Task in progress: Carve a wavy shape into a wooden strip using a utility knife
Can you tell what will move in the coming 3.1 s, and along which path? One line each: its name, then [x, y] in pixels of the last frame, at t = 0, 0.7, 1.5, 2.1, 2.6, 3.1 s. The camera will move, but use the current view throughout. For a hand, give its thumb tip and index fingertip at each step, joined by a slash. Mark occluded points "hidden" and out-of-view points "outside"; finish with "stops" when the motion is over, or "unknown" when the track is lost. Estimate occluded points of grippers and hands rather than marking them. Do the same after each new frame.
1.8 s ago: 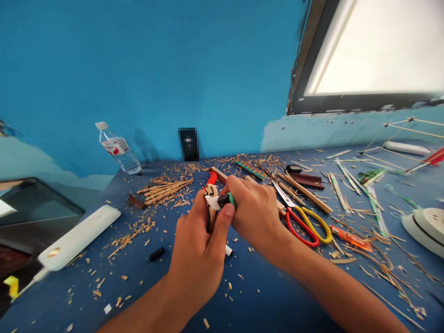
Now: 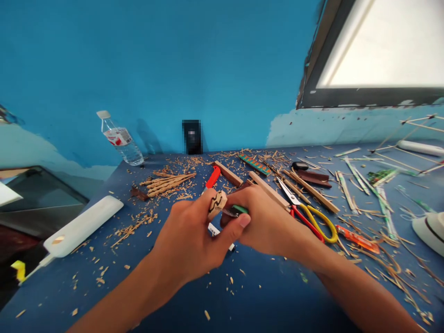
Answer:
wooden strip with black wavy lines: [216, 204] [208, 253] [201, 298] [206, 299] [209, 299] [210, 293]
green and black utility knife: [236, 211] [268, 240] [249, 300] [221, 311] [235, 315] [232, 315]
right hand: [237, 227]/[239, 227] [257, 263]/[260, 256] [254, 317]/[242, 281] [230, 320]/[222, 296] [243, 330]/[225, 303] [237, 325]/[226, 299]

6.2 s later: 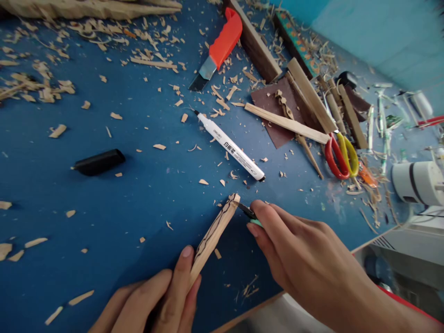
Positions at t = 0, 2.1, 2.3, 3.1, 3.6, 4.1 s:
green and black utility knife: [255, 220] [253, 229] [253, 232] [257, 209] [311, 193] outside
right hand: [256, 227]/[249, 217] [256, 225]/[244, 221] [265, 230]/[247, 231] [273, 226]/[252, 223] [291, 204]/[290, 199] unknown

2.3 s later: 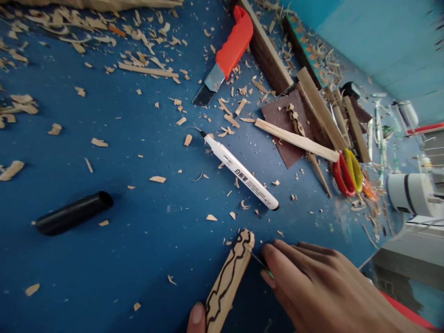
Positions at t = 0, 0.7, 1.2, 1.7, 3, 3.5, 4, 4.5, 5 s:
green and black utility knife: [269, 272] [271, 242] [343, 238] hidden hidden hidden hidden hidden hidden
right hand: [282, 270]/[262, 269] [290, 264]/[266, 260] [322, 252]/[317, 242] unknown

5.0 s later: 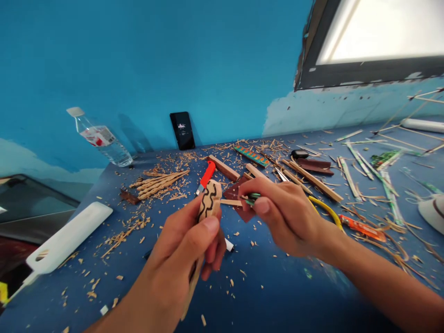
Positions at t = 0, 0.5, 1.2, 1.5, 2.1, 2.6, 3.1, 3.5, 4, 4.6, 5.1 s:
wooden strip with black wavy lines: [203, 231] [210, 228] [211, 222] [215, 232] [214, 231] [215, 214] [217, 215] [211, 217] [218, 225] [218, 210] [205, 217]
green and black utility knife: [253, 199] [244, 214] [243, 214] [244, 223] [245, 223] [241, 215] [240, 216] [248, 229] [242, 231] [235, 207] [251, 205]
left hand: [219, 213]/[213, 240] [237, 227]/[232, 226] [243, 230]/[227, 237] [255, 237]/[232, 250] [256, 235]/[230, 248] [239, 227]/[221, 237] [244, 224]/[217, 235] [251, 245]/[213, 243] [248, 243]/[219, 252] [239, 216]/[228, 230] [251, 230]/[222, 226]
right hand: [252, 206]/[241, 208] [241, 223]/[237, 217] [238, 225]/[236, 211] [241, 243]/[233, 211] [244, 241]/[235, 212] [235, 231]/[237, 226] [236, 228]/[240, 231] [249, 246]/[242, 238] [240, 252]/[236, 238] [233, 215]/[232, 208] [250, 220]/[237, 211]

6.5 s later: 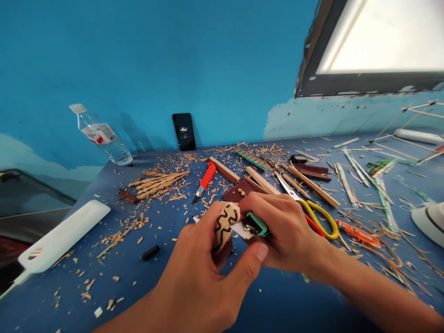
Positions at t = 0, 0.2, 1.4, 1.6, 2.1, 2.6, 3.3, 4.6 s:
wooden strip with black wavy lines: [223, 229] [223, 230] [220, 219] [222, 217] [224, 237] [226, 241] [229, 247] [229, 239]
green and black utility knife: [254, 225] [252, 227] [235, 209] [237, 208] [256, 221] [249, 219] [255, 217] [258, 217]
left hand: [259, 237]/[244, 236] [258, 239]/[242, 239] [243, 212]/[230, 237] [249, 212]/[234, 234] [274, 257]/[248, 218] unknown
right hand: [249, 233]/[248, 229] [248, 231]/[254, 233] [237, 204]/[235, 206] [236, 200]/[235, 203] [250, 222]/[248, 223] [244, 209]/[243, 214] [246, 220]/[246, 222] [249, 219]/[249, 219]

